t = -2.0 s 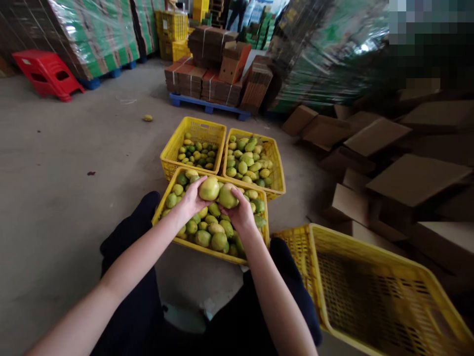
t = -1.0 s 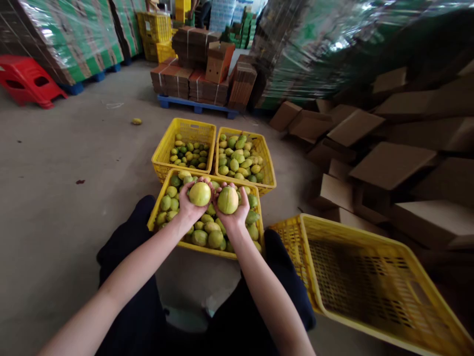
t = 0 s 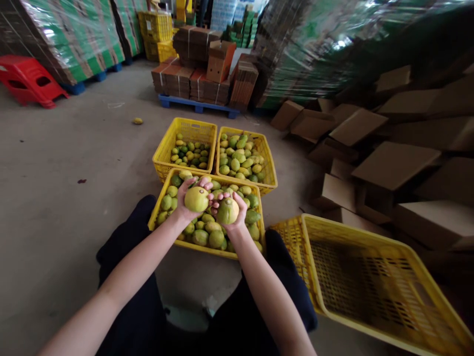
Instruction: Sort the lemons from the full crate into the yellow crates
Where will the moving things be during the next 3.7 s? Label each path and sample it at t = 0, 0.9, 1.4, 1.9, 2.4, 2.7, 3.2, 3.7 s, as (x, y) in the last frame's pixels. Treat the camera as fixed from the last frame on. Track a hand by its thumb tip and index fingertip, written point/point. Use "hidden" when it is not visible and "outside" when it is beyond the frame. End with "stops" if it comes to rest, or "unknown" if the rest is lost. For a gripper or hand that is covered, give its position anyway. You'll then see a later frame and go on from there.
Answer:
round yellow lemon: (196, 199) (199, 181) (197, 175) (196, 178) (211, 180) (207, 184) (170, 175) (155, 181)
round yellow-green lemon: (227, 211) (225, 188) (241, 186) (229, 191) (234, 180) (230, 186) (199, 221) (182, 142)
left hand: (196, 177)/(198, 184) (192, 174)/(202, 172) (191, 167)/(204, 166) (189, 166)/(202, 169) (218, 190)/(211, 169) (216, 198)/(205, 176) (165, 171)/(172, 169) (149, 175)/(160, 174)
right hand: (228, 189)/(227, 196) (233, 183)/(228, 178) (248, 183)/(240, 179) (236, 178)/(226, 181) (228, 188)/(240, 175) (220, 194)/(233, 178) (196, 212)/(197, 212) (204, 164)/(202, 167)

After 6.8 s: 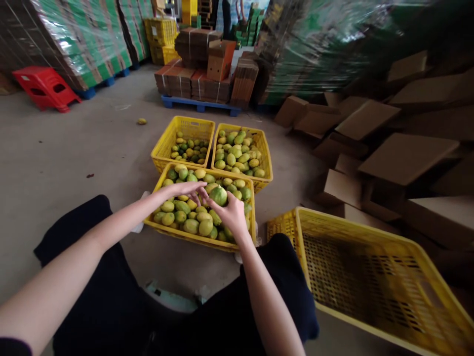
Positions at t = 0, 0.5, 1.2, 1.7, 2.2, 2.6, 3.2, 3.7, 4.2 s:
oblong green lemon with a pale side: (218, 196) (223, 190) (208, 185) (204, 196) (208, 192) (211, 183) (205, 179) (188, 173) (194, 188)
large bumpy green-yellow lemon: hidden hidden (184, 175) (183, 180) (176, 181) (188, 186) (195, 191) (209, 188) (211, 196)
right hand: (208, 198)/(217, 200) (214, 190)/(220, 198) (197, 190)/(205, 185) (191, 199)/(199, 185) (204, 187)/(209, 183) (210, 178)/(215, 170) (183, 196)/(194, 180) (200, 188)/(214, 176) (224, 187)/(209, 184)

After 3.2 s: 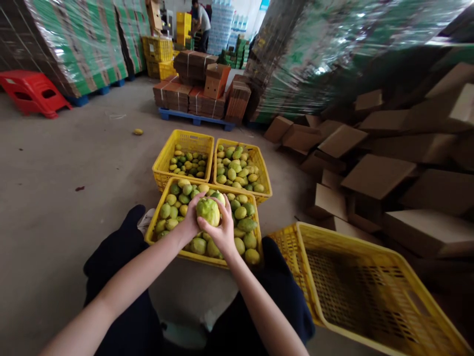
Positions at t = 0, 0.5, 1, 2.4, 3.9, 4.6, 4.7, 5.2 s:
oblong green lemon with a pale side: (218, 200) (201, 193) (212, 211) (207, 202) (214, 191) (217, 196) (216, 193) (208, 193)
large bumpy green-yellow lemon: (207, 212) (226, 210) (230, 219) (229, 207) (236, 197) (236, 201) (234, 199) (226, 205)
left hand: (205, 192)/(207, 199) (196, 176)/(205, 182) (208, 193)/(220, 206) (205, 188)/(214, 203) (212, 185)/(211, 186) (217, 195)/(216, 192) (213, 190)/(215, 190) (217, 194)/(209, 188)
right hand: (197, 218)/(207, 200) (217, 210)/(229, 198) (243, 210)/(227, 207) (235, 193)/(219, 206) (249, 197)/(241, 188) (245, 194)/(238, 191) (245, 194)/(237, 190) (230, 196)/(225, 195)

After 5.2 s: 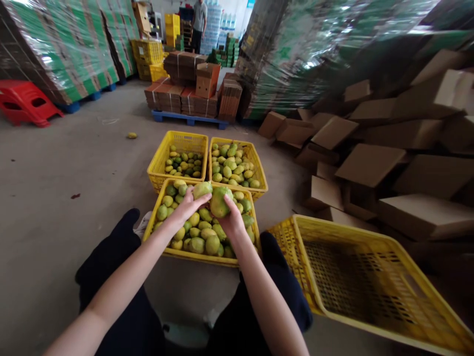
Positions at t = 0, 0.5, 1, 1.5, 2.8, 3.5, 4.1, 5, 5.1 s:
oblong green lemon with a pale side: (202, 191) (203, 193) (198, 194) (195, 198) (198, 196) (196, 197) (196, 198) (200, 203) (202, 201)
left hand: (211, 192)/(203, 187) (206, 191)/(203, 188) (199, 187)/(198, 186) (192, 191)/(202, 187) (199, 196)/(203, 186) (202, 207)/(202, 187) (197, 205)/(203, 191) (203, 192)/(202, 210) (202, 189)/(201, 207)
right hand: (224, 192)/(220, 193) (229, 193)/(222, 195) (224, 194)/(219, 190) (226, 199)/(219, 191) (223, 204)/(220, 193) (203, 217)/(220, 196) (205, 212)/(215, 197) (222, 194)/(218, 199) (224, 194)/(217, 199)

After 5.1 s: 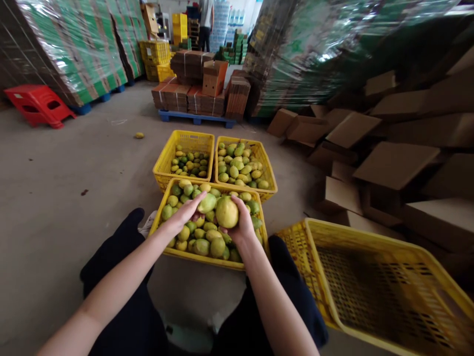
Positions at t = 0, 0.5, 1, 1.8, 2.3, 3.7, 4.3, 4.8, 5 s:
oblong green lemon with a pale side: (207, 203) (208, 197) (208, 200) (201, 196) (205, 193) (198, 201) (196, 210) (193, 207) (196, 210)
left hand: (206, 191)/(206, 209) (208, 189)/(211, 199) (210, 195)/(215, 200) (208, 208)/(208, 195) (213, 195)/(211, 191) (205, 194)/(201, 191) (199, 191)/(202, 203) (195, 191)/(195, 193) (198, 195)/(205, 194)
right hand: (229, 196)/(223, 201) (235, 200)/(225, 200) (235, 199)/(225, 199) (234, 200)/(226, 200) (233, 193)/(224, 195) (214, 206)/(218, 200) unknown

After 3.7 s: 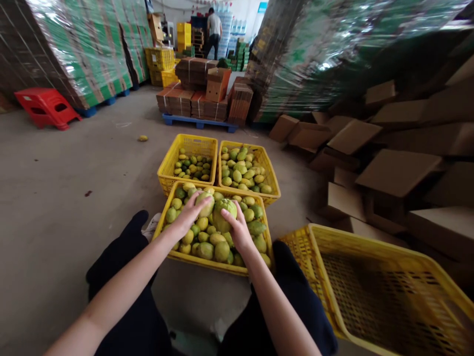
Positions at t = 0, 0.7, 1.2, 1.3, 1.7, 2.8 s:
oblong green lemon with a pale side: (204, 204) (203, 213) (199, 210) (202, 213) (201, 218) (214, 224)
large bumpy green-yellow lemon: (224, 215) (228, 213) (231, 212) (232, 208) (207, 202) (192, 207)
left hand: (211, 197)/(208, 194) (206, 194)/(209, 206) (202, 194)/(202, 196) (204, 198)/(211, 197) (200, 194)/(209, 202) (186, 192)/(194, 192)

